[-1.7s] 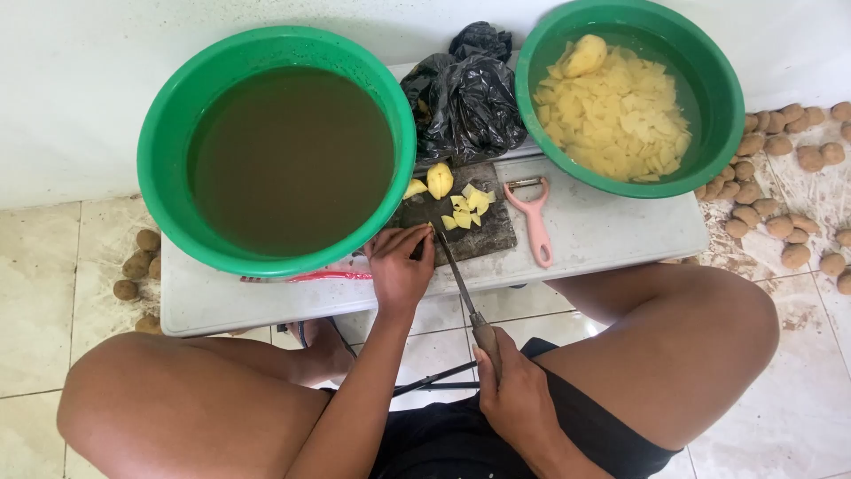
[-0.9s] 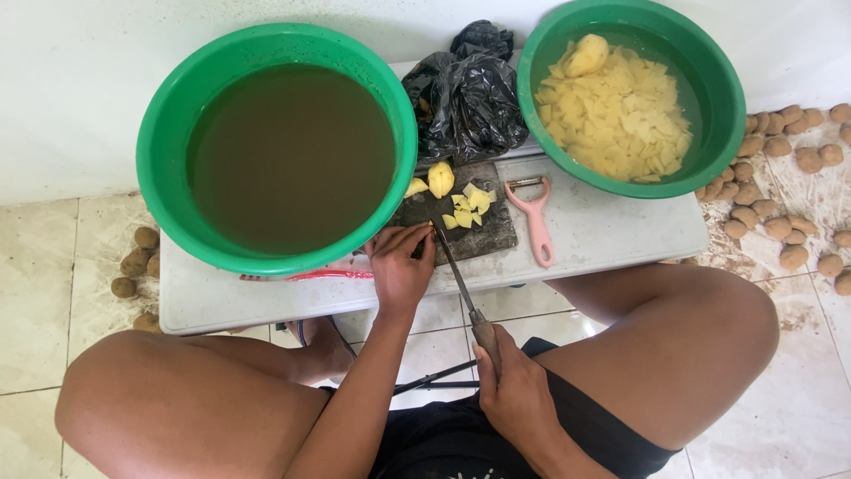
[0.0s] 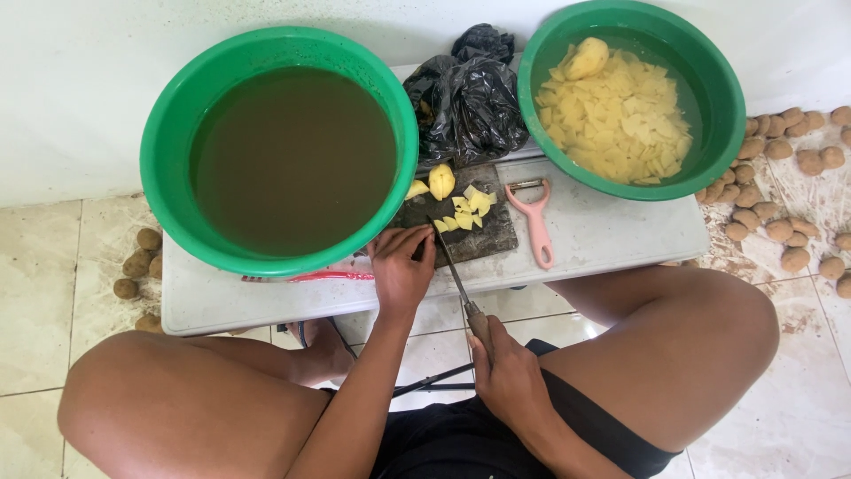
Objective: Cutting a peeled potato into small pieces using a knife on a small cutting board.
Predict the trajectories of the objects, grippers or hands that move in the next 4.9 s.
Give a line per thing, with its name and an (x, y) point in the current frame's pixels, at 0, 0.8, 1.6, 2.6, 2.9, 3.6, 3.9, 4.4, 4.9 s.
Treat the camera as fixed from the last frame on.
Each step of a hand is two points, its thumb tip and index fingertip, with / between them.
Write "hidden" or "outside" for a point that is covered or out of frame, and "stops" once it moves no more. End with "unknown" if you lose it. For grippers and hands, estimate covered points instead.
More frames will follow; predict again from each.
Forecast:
right hand: (475, 344)/(488, 320) (480, 349)/(488, 326) (492, 354)/(493, 334) (483, 352)/(491, 328) (477, 348)/(488, 325) (492, 349)/(504, 325) (485, 354)/(494, 328) (482, 351)/(495, 325) (487, 349)/(501, 325)

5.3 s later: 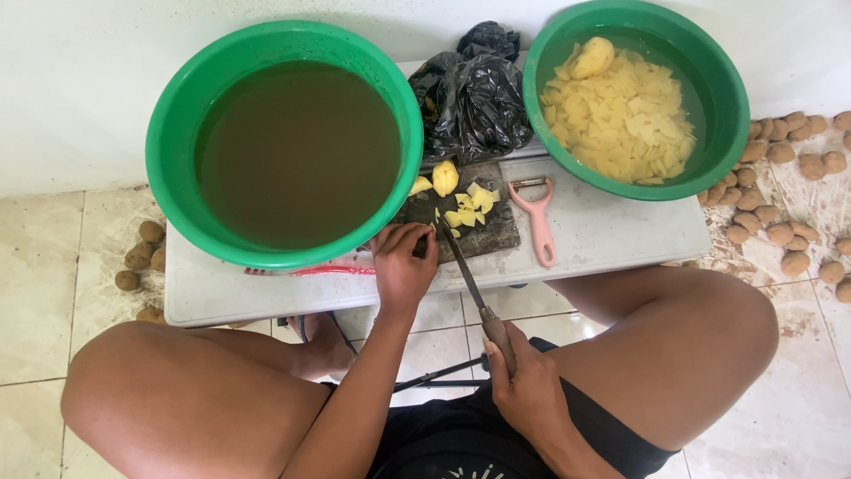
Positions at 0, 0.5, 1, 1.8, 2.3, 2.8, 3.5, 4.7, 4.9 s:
knife with wooden handle: (479, 299) (479, 299) (481, 295) (484, 285) (490, 283) (486, 292) (477, 299) (470, 296) (478, 306)
right hand: (491, 348)/(496, 326) (487, 347)/(499, 324) (496, 336)/(497, 315) (497, 333)/(504, 309) (503, 328)/(512, 308) (497, 336)/(507, 320) (486, 344)/(497, 323) (478, 344)/(491, 320) (489, 358)/(499, 334)

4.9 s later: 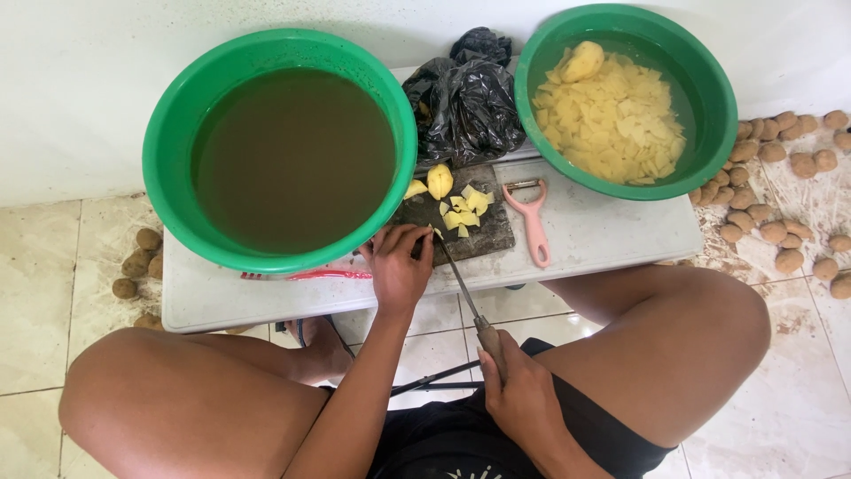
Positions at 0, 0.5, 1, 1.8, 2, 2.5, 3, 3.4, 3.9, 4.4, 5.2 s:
right hand: (485, 358)/(494, 334) (481, 353)/(492, 330) (474, 338)/(487, 315) (480, 353)/(488, 331) (477, 353)/(488, 329) (482, 355)/(493, 331) (479, 356)/(487, 333) (479, 356)/(489, 330) (479, 352)/(493, 329) (478, 357)/(490, 332) (488, 349)/(494, 324)

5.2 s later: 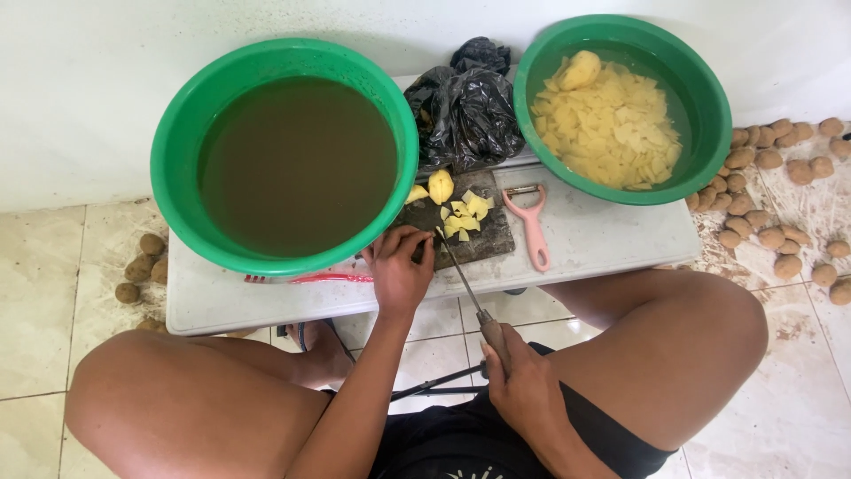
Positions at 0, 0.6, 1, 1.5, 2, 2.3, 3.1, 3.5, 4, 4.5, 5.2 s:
knife with wooden handle: (479, 307) (501, 299) (522, 302) (487, 306) (491, 287) (483, 292) (484, 293) (483, 290) (482, 290) (464, 281) (509, 281)
peeled potato wedge: hidden hidden hidden hidden hidden hidden (417, 204) (412, 220) (411, 224) (409, 224) (424, 242)
left hand: (428, 241)/(428, 236) (473, 284)/(476, 265) (470, 259)/(465, 234) (427, 256)/(413, 215) (425, 259)/(416, 219) (427, 254)/(405, 211) (415, 215)/(408, 198) (411, 233)/(407, 215) (410, 237)/(405, 218) (410, 237)/(404, 218) (429, 238)/(432, 224)
right hand: (488, 352)/(494, 327) (514, 337)/(522, 304) (540, 344)/(547, 307) (509, 348)/(515, 321) (503, 326)/(515, 304) (497, 331)/(506, 310) (498, 335)/(506, 314) (495, 331)/(505, 309) (497, 332)/(511, 311) (478, 318)/(492, 297) (525, 326)/(532, 307)

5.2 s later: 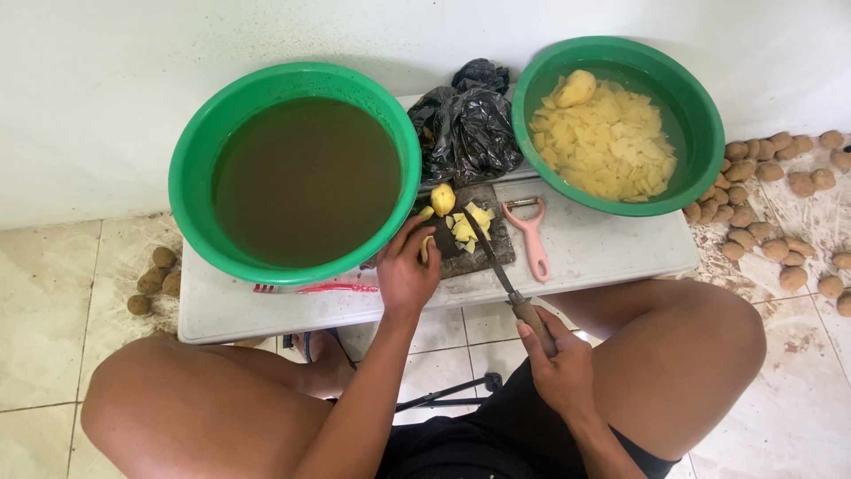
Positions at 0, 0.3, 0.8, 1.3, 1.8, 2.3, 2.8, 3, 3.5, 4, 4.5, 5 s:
knife with wooden handle: (508, 286) (509, 291) (505, 292) (497, 296) (477, 296) (473, 300) stops
left hand: (430, 244)/(432, 231) (438, 237)/(424, 215) (438, 246)/(422, 220) (431, 260)/(434, 241) stops
right hand: (523, 331)/(530, 312) (524, 334)/(531, 315) (521, 335)/(527, 316) (512, 338)/(518, 317) (491, 340)/(499, 320) (486, 338)/(494, 325) (482, 334)/(490, 323) stops

